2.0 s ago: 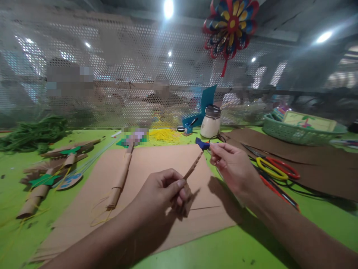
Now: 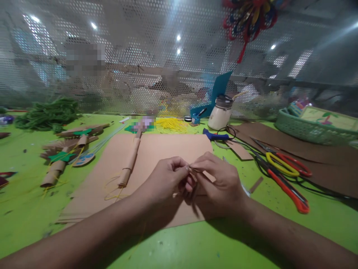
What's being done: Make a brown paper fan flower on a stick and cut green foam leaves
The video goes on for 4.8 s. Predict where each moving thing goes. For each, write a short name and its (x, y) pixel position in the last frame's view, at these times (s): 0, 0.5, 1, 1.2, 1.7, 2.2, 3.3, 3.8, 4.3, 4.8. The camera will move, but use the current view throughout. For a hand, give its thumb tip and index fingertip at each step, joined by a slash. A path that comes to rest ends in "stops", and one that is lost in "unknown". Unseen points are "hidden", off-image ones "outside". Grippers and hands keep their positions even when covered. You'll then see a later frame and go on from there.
pleated brown paper piece: (200, 171) (194, 178) (208, 149) (208, 150) (197, 147) (195, 149) (199, 147) (192, 153) (195, 154) (198, 156)
left hand: (198, 172)/(193, 176) (195, 171)/(191, 178) (193, 161)/(199, 173) (198, 164)/(202, 173) (200, 164)/(194, 171) (195, 165)/(194, 172) (191, 163)/(194, 170) (189, 173)/(189, 174) (191, 167)/(193, 172) (196, 170)/(199, 181)
right hand: (195, 172)/(188, 174) (193, 180)/(185, 175) (199, 160)/(197, 160) (200, 162)/(195, 159) (205, 144)/(198, 156) (199, 150)/(196, 162) (201, 148)/(198, 154) (189, 151)/(194, 163) (201, 144)/(199, 157) (199, 148)/(201, 161)

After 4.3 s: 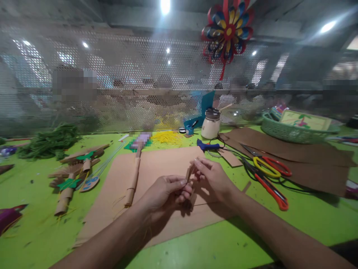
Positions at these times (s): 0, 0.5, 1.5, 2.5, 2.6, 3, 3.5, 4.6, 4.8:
pleated brown paper piece: (190, 172) (193, 173) (190, 170) (166, 165) (169, 167) stops
pleated brown paper piece: hidden hidden hidden (189, 196) (188, 197) (192, 199) (182, 181) (190, 185) (191, 183)
left hand: (189, 182)/(190, 186) (192, 184)/(196, 193) (193, 183)/(195, 190) (170, 173)/(170, 184) (170, 171)/(168, 182) (181, 175)/(178, 186) (187, 188)/(189, 189) (188, 181)/(188, 186) (188, 184)/(193, 188)
right hand: (194, 161)/(194, 172) (193, 165)/(196, 176) (193, 165)/(194, 177) (194, 178)/(191, 179) (193, 180)/(186, 179) (194, 182)/(189, 186) (196, 181)/(190, 178) (190, 178)/(188, 168) (193, 174)/(191, 162)

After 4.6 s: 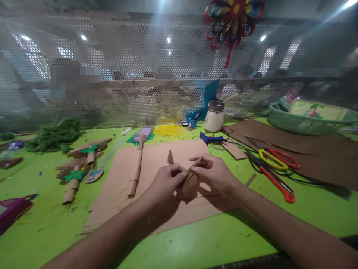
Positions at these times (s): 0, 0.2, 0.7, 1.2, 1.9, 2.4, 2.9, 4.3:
pleated brown paper piece: (191, 177) (193, 174) (190, 172) (192, 166) (191, 166) (192, 162) (193, 161) (197, 156)
left hand: (190, 173)/(189, 177) (190, 176)/(195, 179) (184, 185)/(189, 188) (192, 183)/(199, 184) (190, 178)/(196, 177) (190, 178)/(197, 180) (189, 179)/(195, 180) (194, 172)/(193, 180)
right hand: (192, 170)/(190, 160) (194, 166)/(193, 154) (191, 168)/(191, 154) (193, 170)/(191, 152) (191, 171)/(190, 159) (191, 170)/(190, 154) (190, 171)/(189, 157) (190, 166)/(191, 171)

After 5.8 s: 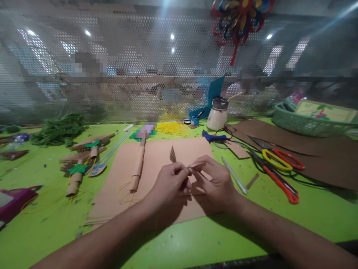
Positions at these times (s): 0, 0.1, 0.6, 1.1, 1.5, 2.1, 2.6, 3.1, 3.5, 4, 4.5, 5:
pleated brown paper piece: (199, 164) (200, 159) (199, 161) (201, 155) (200, 156) (198, 157) (189, 164) (189, 165) (189, 165) (189, 165) (189, 165) hidden
rolled brown paper stick with yellow string: (139, 162) (139, 162) (139, 162) (139, 162) (139, 162) (139, 162) (139, 162) (139, 162) (144, 159) (142, 152) (178, 143) (183, 147)
left hand: (192, 170)/(190, 182) (190, 172)/(189, 182) (191, 173)/(189, 181) (167, 151)/(167, 152) (192, 166)/(194, 176) (194, 170)/(194, 177) (150, 135)/(152, 136) (137, 150)/(132, 156) (142, 168)/(137, 174) (141, 159)/(140, 165) (177, 161)/(174, 165) (190, 171)/(186, 171)
right hand: (195, 171)/(190, 172) (195, 169)/(191, 170) (192, 170)/(190, 170) (193, 162)/(194, 166) (194, 166)/(191, 164) (200, 153)/(200, 161) (187, 159)/(194, 164) (197, 152)/(198, 159) (196, 153)/(196, 160) (195, 156)/(195, 162) (187, 142)/(186, 152) (183, 149)/(185, 158)

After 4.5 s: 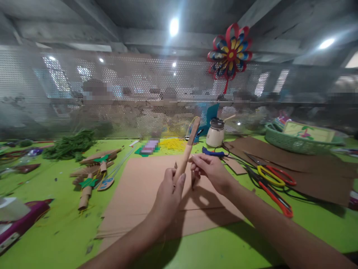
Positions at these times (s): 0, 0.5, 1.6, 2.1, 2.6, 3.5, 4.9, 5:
rolled brown paper stick with yellow string: (185, 158) (189, 162) (187, 174) (188, 174) (190, 169) (192, 172) (186, 175) (179, 172)
left hand: (184, 174)/(181, 178) (195, 183)/(191, 184) (194, 189)/(187, 187) (194, 186)/(196, 186) (193, 187)/(187, 183) (192, 185)/(194, 185) (190, 181)/(195, 176) (183, 174)/(188, 169)
right hand: (192, 158)/(191, 167) (189, 164)/(191, 171) (189, 172)/(189, 177) (191, 170)/(189, 174) (196, 163)/(193, 168) (196, 163)/(193, 167) (194, 165)/(186, 171) (192, 166)/(186, 174)

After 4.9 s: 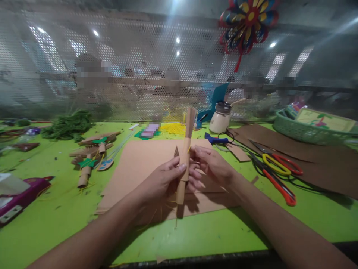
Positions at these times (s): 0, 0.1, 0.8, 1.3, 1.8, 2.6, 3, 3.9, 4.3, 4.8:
rolled brown paper stick with yellow string: (185, 158) (178, 154) (160, 145) (163, 146) (164, 142) (162, 142) (157, 143) (158, 150) stops
left hand: (189, 165)/(195, 161) (182, 158)/(188, 153) (166, 146)/(169, 143) (171, 148)/(169, 149) (174, 149)/(175, 151) (176, 151)/(173, 155) (175, 150)/(171, 156) (176, 154)/(171, 159) (175, 153)/(173, 158) (175, 152)/(168, 154)
right hand: (194, 149)/(186, 155) (192, 150)/(185, 158) (165, 184)/(170, 197) (177, 172)/(177, 172) (176, 168)/(176, 172) (171, 172)/(174, 169) (175, 172)/(174, 162) (180, 170)/(179, 179) (182, 167)/(181, 174) (179, 174)/(174, 173)

